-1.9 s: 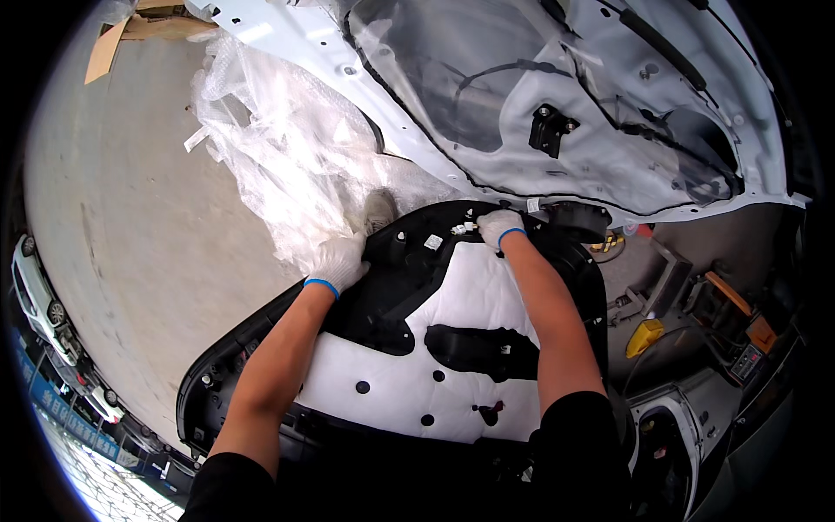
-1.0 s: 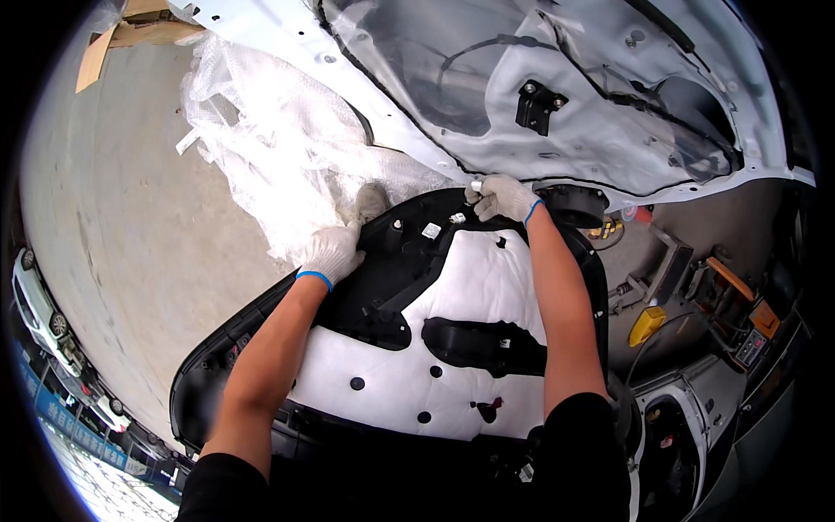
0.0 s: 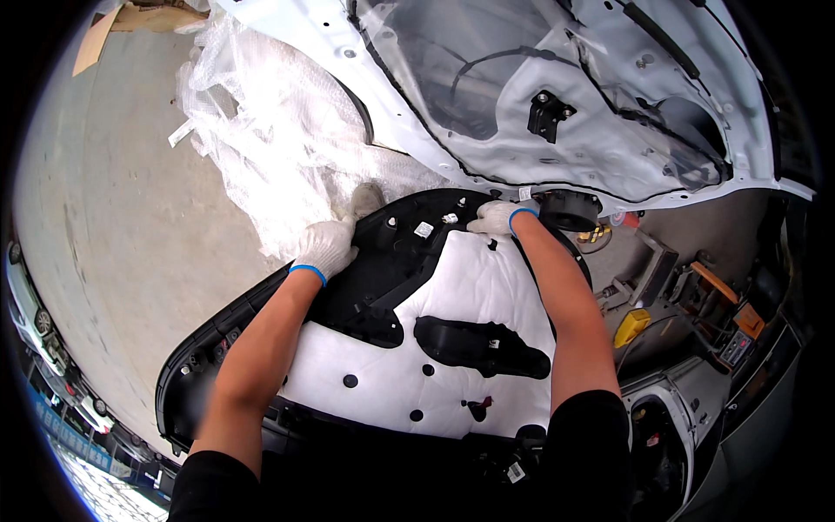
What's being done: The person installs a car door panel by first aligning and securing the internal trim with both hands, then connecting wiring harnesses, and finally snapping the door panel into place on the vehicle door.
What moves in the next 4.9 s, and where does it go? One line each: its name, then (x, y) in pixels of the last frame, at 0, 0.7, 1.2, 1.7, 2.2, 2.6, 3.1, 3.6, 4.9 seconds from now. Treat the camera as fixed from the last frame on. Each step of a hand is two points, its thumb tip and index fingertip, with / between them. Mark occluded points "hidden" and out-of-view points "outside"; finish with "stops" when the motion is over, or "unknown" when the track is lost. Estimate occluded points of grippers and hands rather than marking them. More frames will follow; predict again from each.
small white wiring connector: (474, 224) (453, 231) (449, 228) (449, 229) (449, 229) (445, 226) (446, 226) (446, 230) (458, 213)
left hand: (350, 252)/(342, 230) (352, 259)/(345, 240) (353, 260)/(344, 242) (353, 258)/(344, 240) (353, 258)/(345, 242) (352, 259)/(343, 243) (353, 258)/(343, 242) (354, 259)/(345, 241) (463, 216)/(461, 212)
right hand: (470, 229)/(488, 229) (460, 233)/(466, 232) (458, 231)/(458, 232) (464, 229)/(464, 229) (460, 230)/(459, 230) (453, 218)/(454, 221) (454, 224)/(451, 222) (453, 222)/(453, 224) (465, 209)/(467, 207)

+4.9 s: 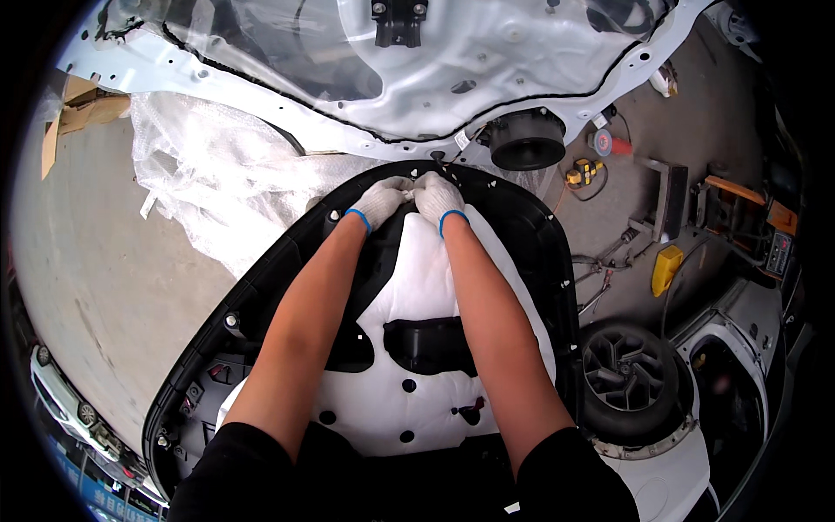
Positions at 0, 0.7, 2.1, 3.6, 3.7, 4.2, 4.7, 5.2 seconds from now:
black door trim panel with white padding: (389, 365) (387, 368) (387, 368) (385, 376) (384, 368) (354, 359) (330, 472) (336, 489)
left hand: (413, 195)/(413, 191) (407, 192)/(404, 194) (395, 194)/(385, 192) (416, 207)/(401, 201) (456, 218)/(439, 208) unknown
right hand: (414, 187)/(419, 184) (416, 188)/(417, 188) (398, 194)/(402, 197) (483, 487)/(494, 471) (483, 482)/(497, 465) (399, 429)/(443, 380) (380, 519)/(434, 463) outside/(484, 475)

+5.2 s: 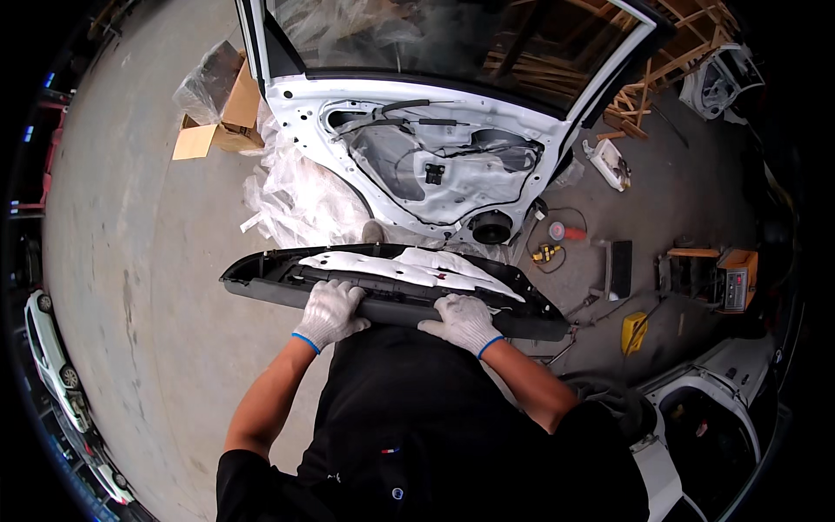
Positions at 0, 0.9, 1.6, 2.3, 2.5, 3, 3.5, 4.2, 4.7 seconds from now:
black door trim panel with white padding: (398, 287) (389, 208) (405, 156) (394, 135) (396, 126) (405, 136) (390, 178) (385, 182) (399, 177)
black-sleeved door handle cable: (406, 104) (406, 104) (406, 104) (406, 104) (406, 104) (406, 104) (406, 104) (398, 120) (418, 123)
left hand: (365, 325)/(355, 296) (360, 231)/(362, 199) (375, 185)/(369, 146) (359, 183)/(352, 152) (350, 182)/(342, 157) (376, 162)/(371, 124) (435, 193)/(409, 180) (439, 183)/(412, 181) (425, 162)/(403, 173)
right hand: (421, 327)/(444, 312) (427, 235)/(454, 231) (447, 144)/(462, 144) (450, 105)/(466, 112) (457, 99)/(472, 107) (457, 113)/(471, 122) (457, 139)/(466, 133) (444, 167)/(447, 177) (440, 153)/(443, 165)

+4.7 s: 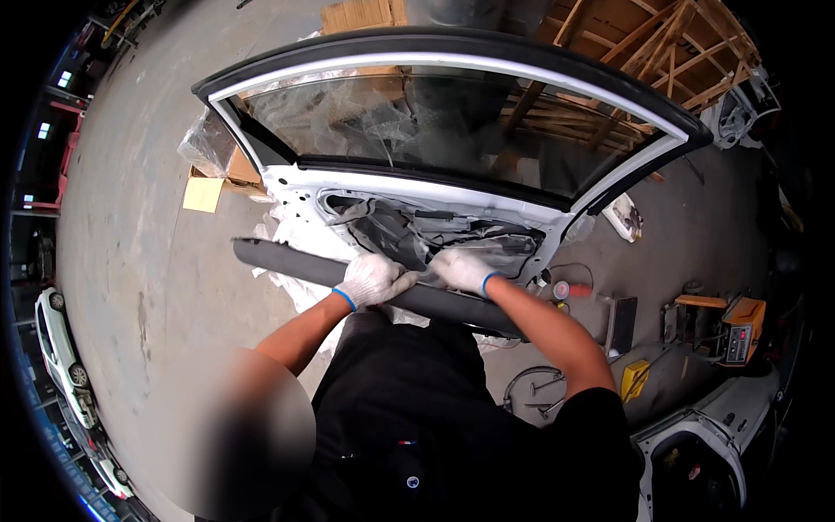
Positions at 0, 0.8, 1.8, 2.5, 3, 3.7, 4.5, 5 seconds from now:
black door trim panel with white padding: (391, 291) (373, 296) (383, 299) (381, 273) (384, 295) (376, 290) (387, 300) (398, 319)
black-sleeved door handle cable: (412, 230) (358, 214) (376, 222) (380, 217) (381, 218) (379, 207) (381, 213) (386, 215)
left hand: (416, 280)/(396, 283) (400, 283)/(408, 266) (378, 293)/(378, 288) (391, 298)/(393, 293) (390, 296)/(404, 292) (396, 276)/(405, 270) (391, 291)/(401, 286) (390, 289)/(404, 284)
right hand: (433, 263)/(437, 270) (411, 297)/(417, 301) (381, 353)/(412, 353) (408, 330)/(406, 309) (427, 304)/(432, 307) (400, 287)/(415, 295) (455, 310)/(473, 304) (449, 369)/(456, 364)

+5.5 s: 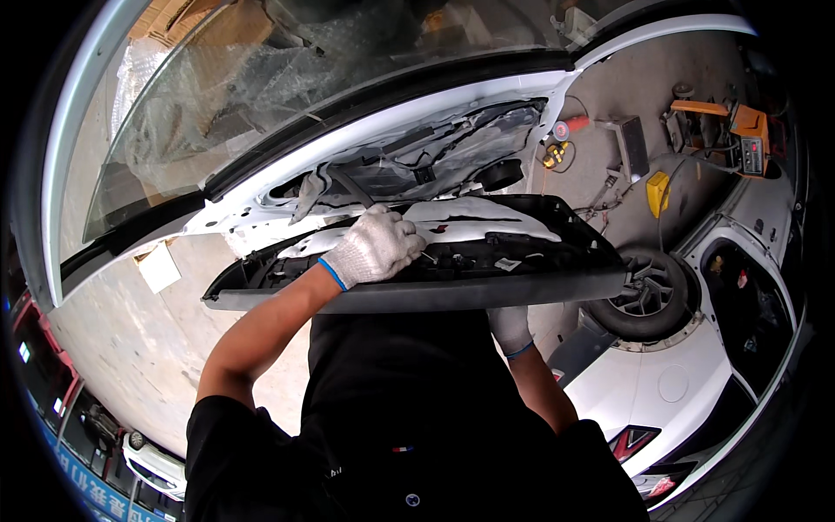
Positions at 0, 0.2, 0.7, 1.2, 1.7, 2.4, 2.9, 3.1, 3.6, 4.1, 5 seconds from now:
black door trim panel with white padding: (424, 261) (422, 259) (420, 263) (413, 265) (411, 265) (410, 270) (411, 275) stops
black-sleeved door handle cable: (352, 187) (350, 186) (356, 190) (357, 185) (360, 180) (366, 187) stops
left hand: (405, 263)/(415, 249) (408, 260)/(418, 246) (420, 253)/(424, 243) (424, 257)/(426, 247) (427, 254)/(424, 248) (427, 261)/(421, 255) (425, 262)/(420, 257) (428, 259)/(421, 255) (428, 262)/(423, 257) stops
right hand: (487, 290)/(487, 282) (482, 294)/(486, 284) (475, 300)/(479, 289) (463, 298)/(466, 290) (460, 302)/(460, 296) (461, 306)/(462, 301) (458, 310)/(461, 305) (457, 312)/(461, 305) (459, 308)/(463, 298) (458, 311)/(462, 306) (459, 311)/(463, 306)

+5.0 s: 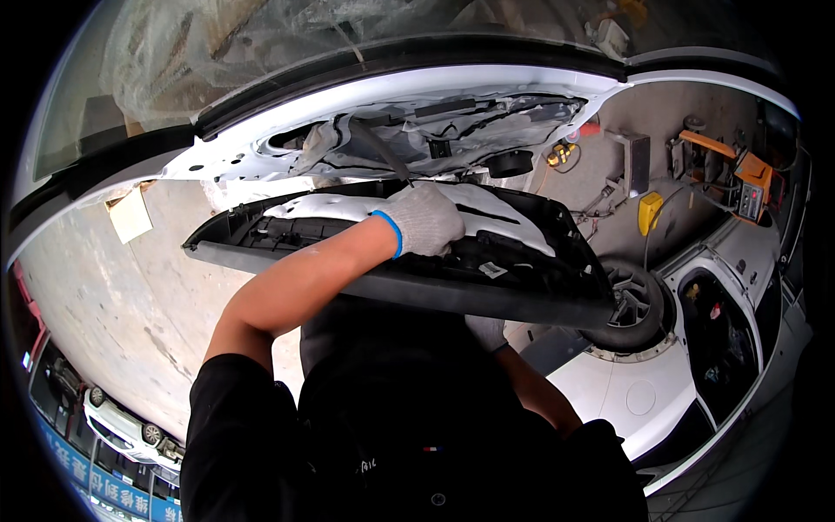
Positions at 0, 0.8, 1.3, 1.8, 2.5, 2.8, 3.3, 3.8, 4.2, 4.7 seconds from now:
black door trim panel with white padding: (411, 257) (409, 258) (409, 258) (405, 253) (406, 236) (405, 233) (408, 229) (411, 235) (402, 236) (395, 241)
black-sleeved door handle cable: (385, 153) (379, 150) (368, 158) (363, 160) (360, 158) (359, 155) (362, 153) (366, 155) (348, 170) (349, 169)
left hand: (439, 251)/(437, 237) (437, 230)/(433, 227) (415, 239)/(419, 237) (414, 235)/(424, 236) (421, 225)/(422, 216) (419, 222)/(419, 219) (414, 222)/(420, 220) (411, 224)/(422, 224) (397, 227)/(395, 219) (402, 218)/(401, 195)
right hand: (456, 299)/(459, 294) (460, 295)/(462, 290) (460, 295)/(463, 291) (453, 292)/(456, 288) (454, 273)/(456, 271) (452, 270)/(455, 267) (457, 269)/(462, 263) (461, 270)/(460, 265) (544, 185)/(536, 162) (452, 182)/(453, 172)

